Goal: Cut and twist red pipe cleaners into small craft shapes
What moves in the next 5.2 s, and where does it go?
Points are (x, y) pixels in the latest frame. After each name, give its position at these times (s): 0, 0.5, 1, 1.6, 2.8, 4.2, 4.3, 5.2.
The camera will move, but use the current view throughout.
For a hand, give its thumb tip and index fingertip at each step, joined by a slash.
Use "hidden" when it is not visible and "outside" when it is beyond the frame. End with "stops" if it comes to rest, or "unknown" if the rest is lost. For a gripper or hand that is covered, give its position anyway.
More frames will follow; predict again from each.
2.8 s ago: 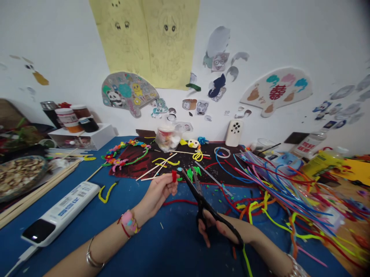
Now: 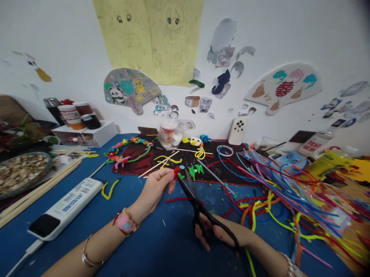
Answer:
right hand: (220, 231)/(202, 238) (219, 231)/(203, 237) (222, 232)/(204, 240) (220, 234)/(203, 241) (222, 238)/(199, 242) (219, 238)/(194, 239) (217, 237)/(196, 238) (219, 229)/(199, 236)

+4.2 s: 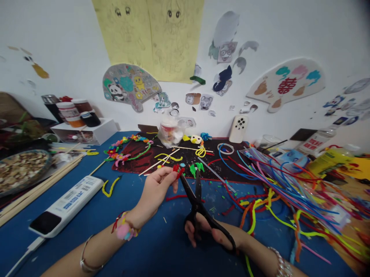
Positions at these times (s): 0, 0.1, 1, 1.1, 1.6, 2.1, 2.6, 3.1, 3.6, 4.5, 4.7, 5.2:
black scissors: (197, 205) (196, 205) (198, 201) (199, 200) (198, 201) (198, 201) (199, 201) (198, 202) (220, 178) stops
small red pipe cleaner shape: (177, 169) (177, 169) (181, 173) (182, 174) (178, 170) (181, 177) (182, 177) (183, 176) (188, 183) (202, 201) stops
left hand: (177, 172)/(178, 179) (176, 171)/(177, 179) (181, 174)/(178, 184) (180, 173)/(177, 182) (176, 169)/(175, 179) (180, 174)/(178, 183) (182, 175)/(180, 183) (182, 176)/(180, 184) (187, 182)/(185, 190) (203, 202)/(202, 208) (201, 201)/(201, 207) (200, 203)/(200, 207)
right hand: (221, 235)/(195, 236) (219, 235)/(197, 236) (220, 227)/(201, 234) (220, 225)/(201, 235) (211, 225)/(208, 234) (218, 225)/(204, 236) (217, 219)/(205, 234) (212, 228)/(203, 236) (223, 186)/(227, 180) (204, 204)/(205, 207) (204, 203)/(206, 205) (205, 205)/(205, 204)

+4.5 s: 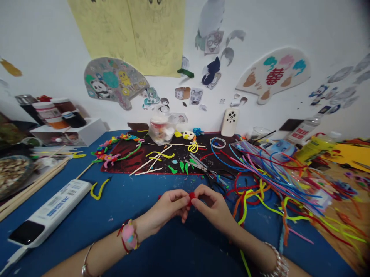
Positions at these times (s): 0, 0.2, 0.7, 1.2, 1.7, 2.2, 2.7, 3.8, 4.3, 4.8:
small red pipe cleaner shape: (191, 197) (191, 197) (191, 199) (190, 195) (191, 195) (192, 203) (190, 203) (190, 199) (181, 186) (171, 173)
long red pipe cleaner: (171, 194) (171, 194) (171, 194) (171, 194) (171, 194) (171, 194) (171, 194) (171, 194) (190, 195) (186, 189)
left hand: (192, 198)/(192, 204) (190, 197)/(191, 202) (189, 199)/(190, 203) (189, 196)/(190, 203) (191, 202)/(195, 200) (195, 213)/(194, 211) (190, 207)/(191, 210) (193, 205)/(197, 205) (186, 190)/(187, 194) (175, 177)/(174, 179)
right hand: (193, 199)/(195, 202) (193, 199)/(195, 201) (193, 201)/(194, 199) (192, 197)/(194, 197) (194, 195)/(194, 197) (194, 207)/(196, 203) (197, 209)/(189, 193) (191, 206)/(193, 218) (191, 201)/(188, 197) (196, 189)/(193, 191)

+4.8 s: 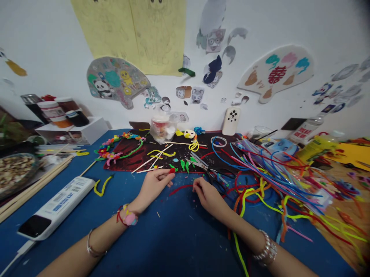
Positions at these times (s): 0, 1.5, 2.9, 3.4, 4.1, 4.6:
small red pipe cleaner shape: (172, 171) (186, 190) hidden hidden hidden hidden
long red pipe cleaner: (186, 186) (189, 192) (189, 196) (190, 195) stops
left hand: (175, 175)/(175, 177) (186, 194)/(188, 196) (186, 208)/(186, 212) (185, 208)/(184, 212) (191, 203)/(190, 217) (191, 200)/(191, 213)
right hand: (196, 186)/(193, 188) (191, 193)/(190, 192) (191, 187)/(191, 190) (188, 198)/(191, 203) (190, 196)/(193, 201) (193, 195)/(192, 198)

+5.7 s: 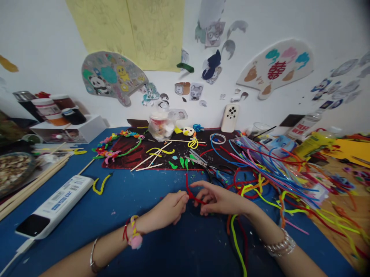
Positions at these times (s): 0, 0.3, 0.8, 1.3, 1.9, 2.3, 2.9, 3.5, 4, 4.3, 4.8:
long red pipe cleaner: (189, 192) (189, 191) (190, 193) (191, 195) (192, 198) (193, 199) (189, 199) (190, 198) (191, 200) (191, 200) (193, 196)
left hand: (190, 196)/(187, 210) (189, 194)/(185, 208) (190, 195)/(187, 209) (191, 197)/(187, 211) (191, 199)/(187, 212) (192, 200)/(188, 213) (192, 202)/(190, 205) (192, 199)/(190, 213) (190, 193)/(197, 206) (191, 193)/(195, 209) (191, 195)/(191, 210)
right hand: (201, 211)/(191, 189) (198, 195)/(195, 202) (195, 199)/(194, 196) (193, 205)/(188, 196) (196, 200)/(192, 194) (198, 198)/(195, 196) (200, 202)/(193, 198) (198, 199)/(193, 196) stops

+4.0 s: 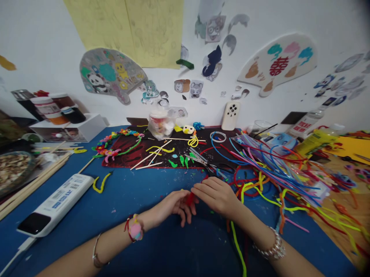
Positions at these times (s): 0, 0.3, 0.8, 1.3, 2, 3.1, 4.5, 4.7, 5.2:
long red pipe cleaner: (191, 198) (191, 198) (192, 194) (193, 187) (194, 186) (195, 192) (195, 198) (194, 190) (196, 190)
left hand: (190, 191)/(197, 204) (190, 192)/(195, 207) (191, 193)/(191, 208) (190, 191)/(192, 202) (192, 195)/(190, 204) (192, 198)/(193, 203) (192, 196)/(190, 204) (188, 199)/(189, 202) (190, 191)/(190, 203)
right hand: (200, 195)/(192, 192) (198, 195)/(191, 193) (198, 197)/(191, 194) (200, 190)/(194, 189) (194, 191)/(194, 194) (195, 197)/(193, 200) stops

